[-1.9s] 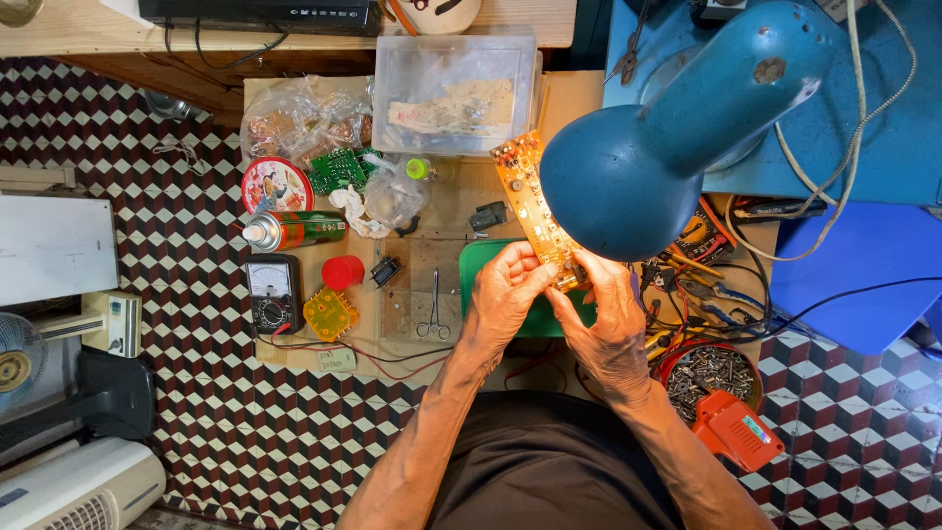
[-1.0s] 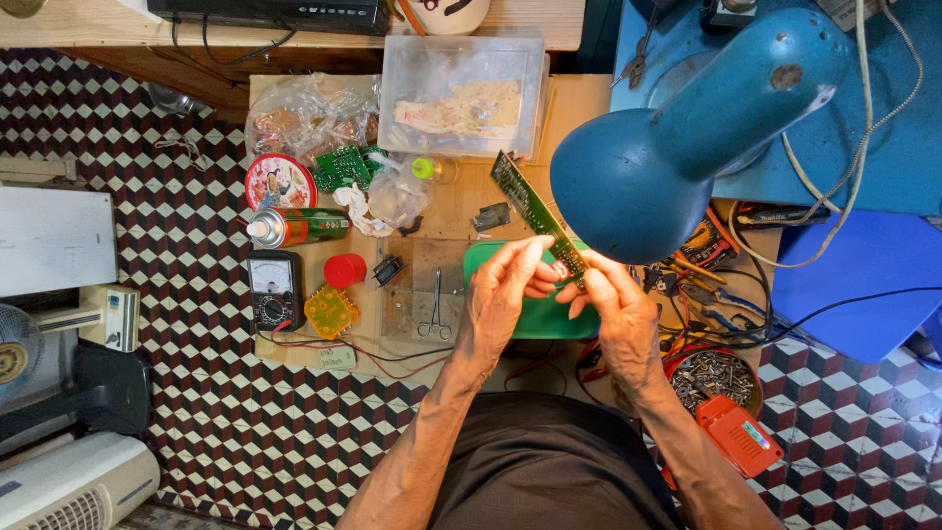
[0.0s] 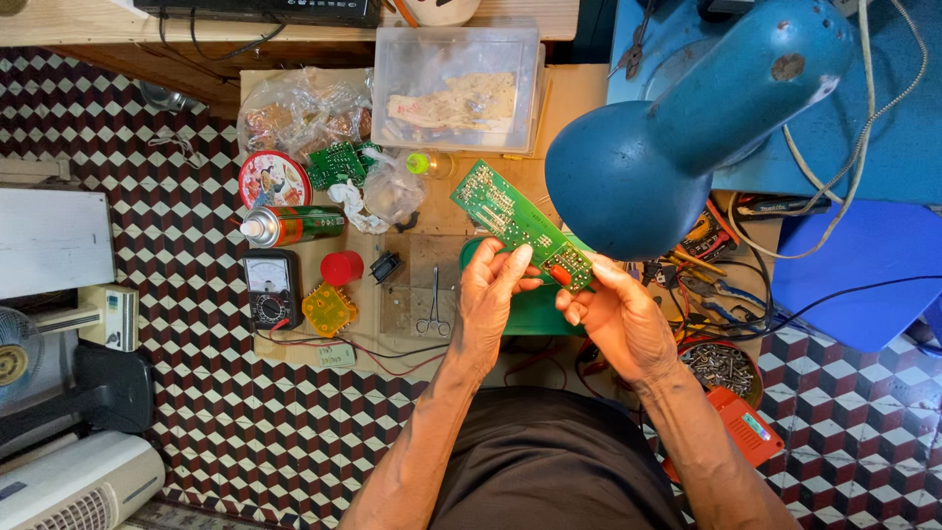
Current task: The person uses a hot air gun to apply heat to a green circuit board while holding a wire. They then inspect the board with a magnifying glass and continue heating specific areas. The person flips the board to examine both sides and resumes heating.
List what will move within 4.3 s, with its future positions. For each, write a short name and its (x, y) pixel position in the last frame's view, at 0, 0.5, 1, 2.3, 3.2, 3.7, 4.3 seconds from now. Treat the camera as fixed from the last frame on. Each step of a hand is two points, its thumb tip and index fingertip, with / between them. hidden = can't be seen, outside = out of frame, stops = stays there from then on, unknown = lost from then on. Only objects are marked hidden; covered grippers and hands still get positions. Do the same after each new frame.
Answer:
right hand: (599, 264)/(563, 249) (601, 262)/(562, 250) (601, 258)/(565, 250) (552, 299)/(570, 253) (557, 296)/(586, 247) stops

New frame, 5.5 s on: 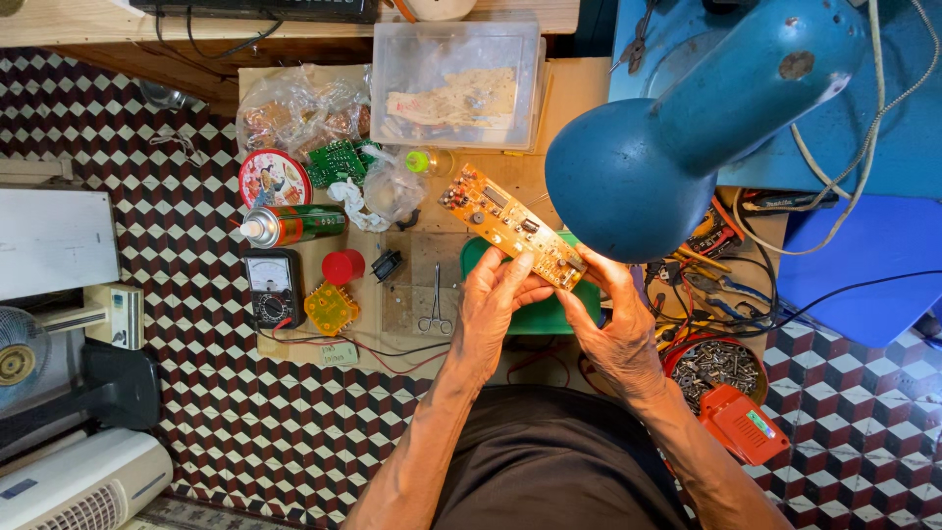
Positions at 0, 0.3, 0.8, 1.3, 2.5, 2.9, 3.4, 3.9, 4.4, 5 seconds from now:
green and orange circuit board: (514, 227) (518, 230) (527, 234) (518, 242) (520, 253) (518, 260) stops
left hand: (525, 256)/(536, 241) (529, 260)/(542, 247) (479, 243)/(499, 249) (504, 254)/(520, 248) (508, 259)/(521, 258) (515, 266)/(518, 257) (522, 273)/(515, 260) stops
right hand: (561, 294)/(586, 247) (560, 293)/(586, 246) (617, 269)/(585, 254) (602, 264)/(570, 264) (600, 267)/(573, 261) (596, 266)/(572, 267) (585, 275)/(566, 267) (583, 284)/(569, 266) (583, 279)/(571, 261) (585, 275)/(571, 260)

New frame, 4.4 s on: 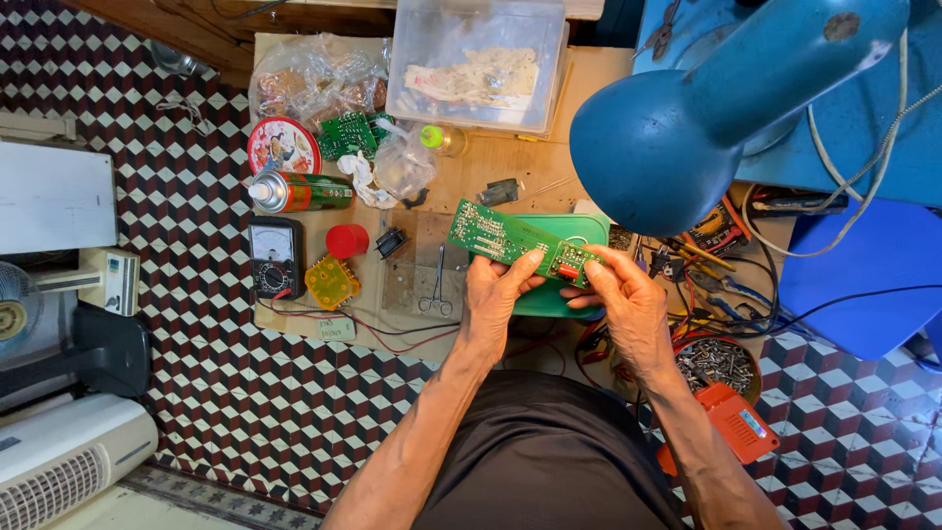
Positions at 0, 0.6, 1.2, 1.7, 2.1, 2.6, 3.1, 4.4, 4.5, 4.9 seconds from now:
green and orange circuit board: (523, 244) (526, 245) (522, 245) (515, 249) (444, 279) (483, 282) (537, 264) (547, 267) stops
white wire: (575, 238) (575, 238) (575, 238) (575, 238) (552, 248) (532, 242) (577, 245) stops
left hand: (534, 253)/(527, 244) (533, 251)/(529, 242) (529, 252)/(529, 245) (522, 254)/(517, 245) (444, 285)/(448, 278) (477, 288)/(483, 274) (527, 280)/(534, 267) (530, 284)/(538, 267) (527, 285)/(534, 269) (495, 271)/(502, 253)
right hand: (592, 266)/(580, 248) (594, 262)/(580, 247) (590, 261)/(577, 248) (581, 266)/(572, 251) (556, 281)/(556, 256) (547, 268)/(563, 263) (673, 351)/(673, 345) (762, 446)/(735, 439) (737, 434)/(735, 423) (745, 403)/(746, 392)

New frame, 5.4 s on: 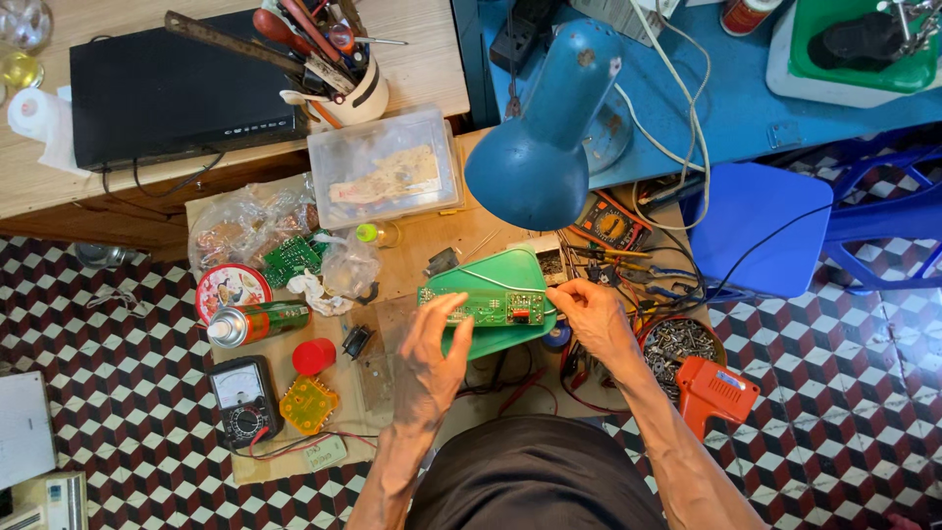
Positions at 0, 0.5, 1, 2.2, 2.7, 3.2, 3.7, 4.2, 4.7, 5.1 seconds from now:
white wire: (506, 286) (521, 268) (568, 265) (412, 278) (402, 278) (398, 303) (390, 269) (382, 301) (379, 316) (401, 306)
orange soldering gun: (715, 392) (715, 392) (715, 392) (733, 377) (814, 409) (824, 293) (780, 241) (609, 297) (585, 298) (588, 305)
left hand: (467, 320)/(459, 294) (488, 334)/(485, 287) (493, 334)/(477, 281) (482, 284)/(480, 269) (478, 278)/(479, 266) (468, 306)/(468, 293) (473, 264)/(474, 249) (465, 290)/(467, 278) (458, 299)/(463, 285) (471, 294)/(475, 279)
right hand: (551, 291)/(553, 297) (563, 287)/(562, 289) (630, 301)/(630, 298) (702, 397)/(702, 403) (732, 394)/(745, 377) (740, 280)/(738, 288) (716, 243)/(711, 248) (585, 319)/(586, 306) (573, 325)/(570, 313) (575, 335)/(569, 316)

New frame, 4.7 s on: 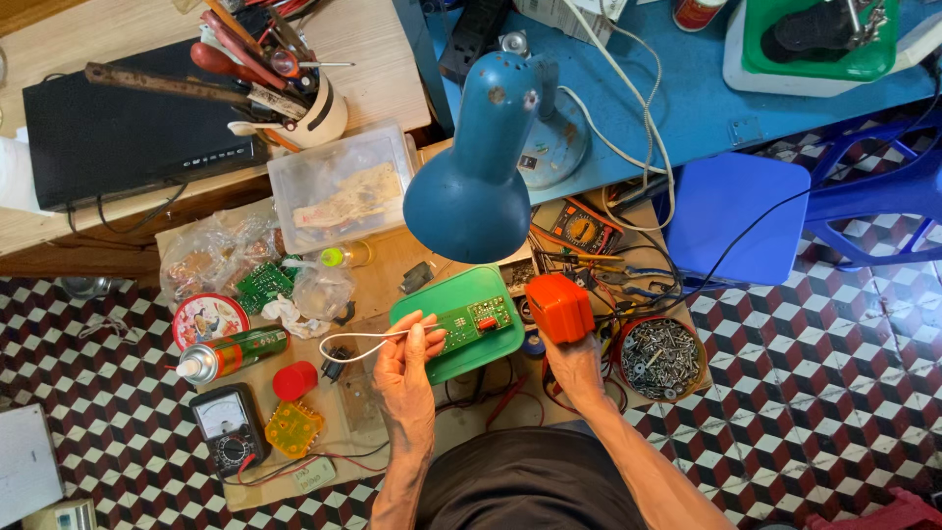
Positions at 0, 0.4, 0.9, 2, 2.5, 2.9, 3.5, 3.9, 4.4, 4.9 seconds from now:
white wire: (343, 344) (360, 334) (383, 325) (406, 317) (410, 319) (396, 333) (393, 334) (360, 291) (336, 361) (387, 344)
orange soldering gun: (559, 308) (560, 315) (560, 319) (598, 366) (595, 362) (598, 364) (601, 362) (613, 355) (612, 359) (613, 364)
left hand: (415, 331)/(422, 314) (427, 327)/(432, 308) (444, 324)/(445, 312) (456, 321)/(455, 316) (457, 323)/(459, 319) (451, 330)/(452, 323) (445, 327)/(448, 317) (385, 342)/(387, 331) (371, 389)/(372, 381) (409, 369)/(403, 370)
right hand: (548, 335)/(545, 323) (552, 345)/(544, 326) (547, 353)/(545, 329) (558, 391)/(559, 385) (556, 399)/(550, 387) (559, 393)/(557, 389) (561, 392)/(558, 387) (570, 377)/(568, 371) stops

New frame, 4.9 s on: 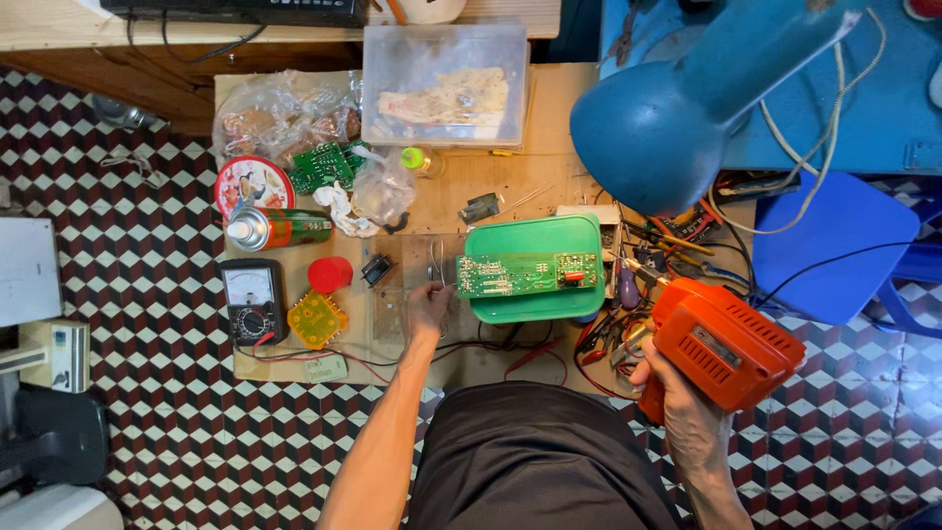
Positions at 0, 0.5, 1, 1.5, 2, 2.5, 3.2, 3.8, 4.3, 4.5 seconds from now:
green and orange circuit board: (525, 274) (530, 271) (538, 278) (542, 285) (543, 286) (543, 293) (544, 276) (537, 272) (509, 293) (509, 293)
orange soldering gun: (724, 344) (730, 341) (734, 340) (729, 340) (731, 339) (731, 339) (734, 341) (716, 340) (758, 365) (770, 381)
left hand: (450, 287)/(442, 287) (547, 296)/(536, 236) (538, 293)/(537, 284) (539, 301)/(539, 291) (543, 308)/(541, 295) (539, 317)/(542, 300) (543, 264)/(540, 260) (550, 276)/(540, 248) (457, 299)/(452, 297) (473, 293)/(464, 294)
right hand: (652, 345)/(652, 332) (658, 342)/(660, 323) (658, 338)/(663, 316) (655, 341)/(658, 319) (655, 339)/(660, 318) (657, 340)/(659, 322) (660, 340)/(666, 319) (643, 343)/(649, 328) (670, 360)/(668, 344) (680, 375)/(684, 357)

